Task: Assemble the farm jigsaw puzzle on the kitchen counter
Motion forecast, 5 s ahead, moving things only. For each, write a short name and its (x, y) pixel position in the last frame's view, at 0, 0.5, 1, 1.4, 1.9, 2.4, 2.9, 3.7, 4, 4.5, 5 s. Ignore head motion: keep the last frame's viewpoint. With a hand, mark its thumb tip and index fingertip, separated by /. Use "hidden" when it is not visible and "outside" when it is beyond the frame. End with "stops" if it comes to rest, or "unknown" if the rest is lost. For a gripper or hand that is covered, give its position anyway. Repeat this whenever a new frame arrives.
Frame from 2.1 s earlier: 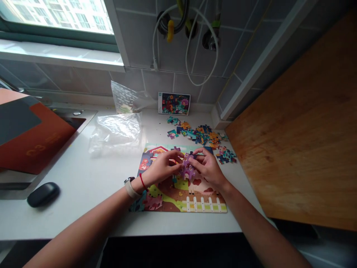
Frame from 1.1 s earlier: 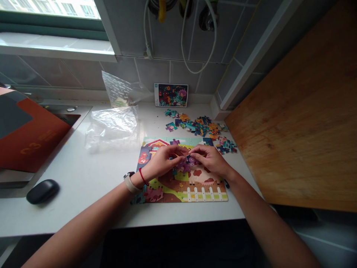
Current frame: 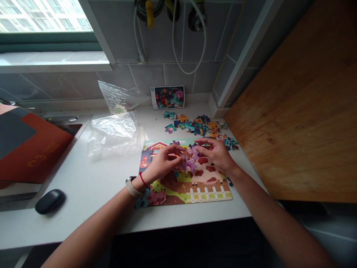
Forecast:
purple puzzle piece: (188, 164) (187, 163) (184, 155) (184, 154) (184, 154) (196, 169) (197, 169) (199, 167) (203, 165) (200, 161) (203, 160)
purple spotted puzzle piece: (194, 153) (192, 154) (195, 151) (193, 155) (196, 154) (210, 165) (207, 167) (205, 168) (208, 165) (208, 160) (211, 159)
left hand: (187, 159)/(185, 153) (188, 159)/(185, 150) (181, 151)/(178, 144) (179, 149)/(177, 143) (179, 150)/(178, 145) (192, 166)/(195, 164) (195, 174)/(198, 173) (197, 180)/(202, 178) (197, 179)/(202, 178) (196, 176)/(197, 174) (195, 175)/(197, 175)
right hand: (194, 147)/(193, 142) (192, 149)/(191, 145) (196, 146)/(199, 143) (193, 149)/(196, 147) (196, 149)/(197, 144) (214, 165)/(210, 159) (211, 171)/(207, 166) (208, 174)/(202, 171) (208, 175)/(202, 172) (213, 165)/(205, 160) (218, 165)/(212, 160)

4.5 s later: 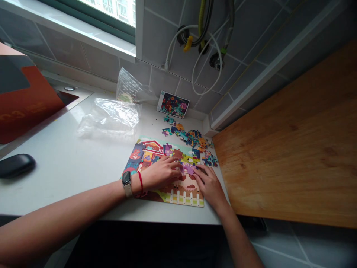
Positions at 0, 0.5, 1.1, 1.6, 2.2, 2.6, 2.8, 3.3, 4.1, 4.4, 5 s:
left hand: (180, 179)/(181, 177) (180, 178)/(181, 178) (180, 178)/(181, 177) (183, 181)/(181, 181) (181, 182)/(173, 183) (176, 143)/(180, 139) (175, 136)/(181, 130) (168, 129)/(169, 125) (180, 128)/(181, 124) (180, 125)/(179, 121) unknown
right hand: (196, 174)/(191, 168) (200, 174)/(196, 169) (199, 174)/(195, 167) (204, 174)/(200, 171) (206, 176)/(202, 176) (207, 175)/(202, 176) (207, 175)/(202, 176) (207, 174)/(202, 175) (210, 173)/(204, 173) stops

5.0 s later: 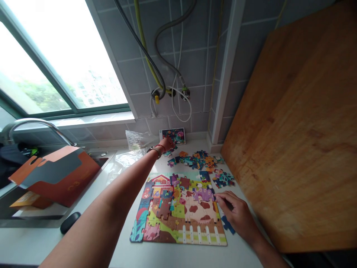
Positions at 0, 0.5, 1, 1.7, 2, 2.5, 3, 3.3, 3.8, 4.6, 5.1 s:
teal, white and purple puzzle piece: hidden (191, 180) (207, 192) (200, 216) (201, 220) stops
pink and teal puzzle piece: hidden hidden hidden (213, 172) (213, 172) (213, 172) (213, 172) (213, 172) (213, 172) (221, 172) (216, 182)
right hand: (218, 196)/(213, 197) (220, 196)/(215, 196) (214, 205)/(210, 196) (209, 215)/(201, 192) (206, 221)/(207, 215) (206, 227)/(204, 220) (207, 220)/(204, 220) (209, 211)/(206, 211) (218, 213)/(216, 206) (218, 197)/(220, 207) (223, 193)/(220, 191)

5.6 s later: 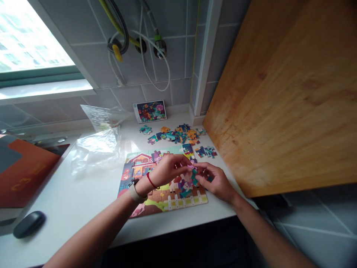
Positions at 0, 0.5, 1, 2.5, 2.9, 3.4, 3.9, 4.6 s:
teal, white and purple puzzle piece: (185, 189) (185, 189) (184, 198) stops
pink and teal puzzle piece: (194, 173) (192, 171) (182, 178) stops
left hand: (192, 167)/(190, 166) (182, 189)/(182, 187) (181, 191)/(177, 191) (178, 182)/(183, 175) (179, 182)/(183, 175) (180, 182)/(183, 174) (182, 182)/(181, 178) (179, 173)/(181, 165)
right hand: (196, 176)/(192, 167) (195, 171)/(200, 173) (188, 185)/(183, 181) (188, 182)/(182, 177) (190, 183)/(181, 176) (191, 179)/(184, 172) (191, 177)/(185, 170) (205, 164)/(199, 163)

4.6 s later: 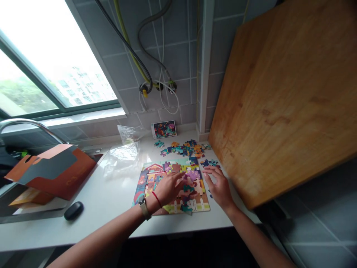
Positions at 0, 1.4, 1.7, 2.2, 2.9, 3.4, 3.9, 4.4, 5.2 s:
teal, white and purple puzzle piece: (187, 206) (187, 206) (187, 206) (187, 206) (187, 206) (187, 206) (190, 204) (190, 207) (167, 190)
green and orange puzzle piece: hidden (160, 150) (140, 190) (132, 224) (201, 203) (199, 202) (200, 202) stops
left hand: (184, 180)/(187, 174) (156, 140)/(162, 145) (130, 189)/(141, 188) (115, 224)/(135, 217) (116, 262)/(125, 245) (164, 240)/(171, 237) (186, 213)/(190, 201) (188, 215)/(189, 205) (171, 197)/(168, 186)
right hand: (206, 173)/(202, 173) (200, 173)/(197, 171) (153, 188)/(148, 178) (136, 234)/(122, 216) (200, 213)/(200, 192) (201, 214)/(196, 203) (203, 211)/(198, 206) (209, 210)/(201, 203) (209, 208)/(204, 204)

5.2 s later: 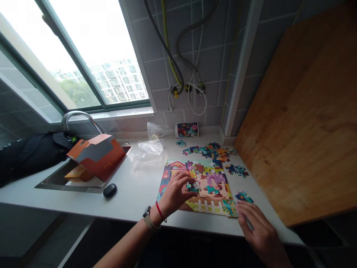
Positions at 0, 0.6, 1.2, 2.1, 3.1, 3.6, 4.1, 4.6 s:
teal, white and purple puzzle piece: (193, 187) (194, 194) stops
left hand: (198, 194)/(195, 183) (196, 198)/(198, 191) (183, 152)/(181, 144) (192, 146)/(194, 139) (209, 144)/(210, 139) (205, 146)/(209, 138) (192, 154)/(199, 146) (191, 164)/(192, 161)

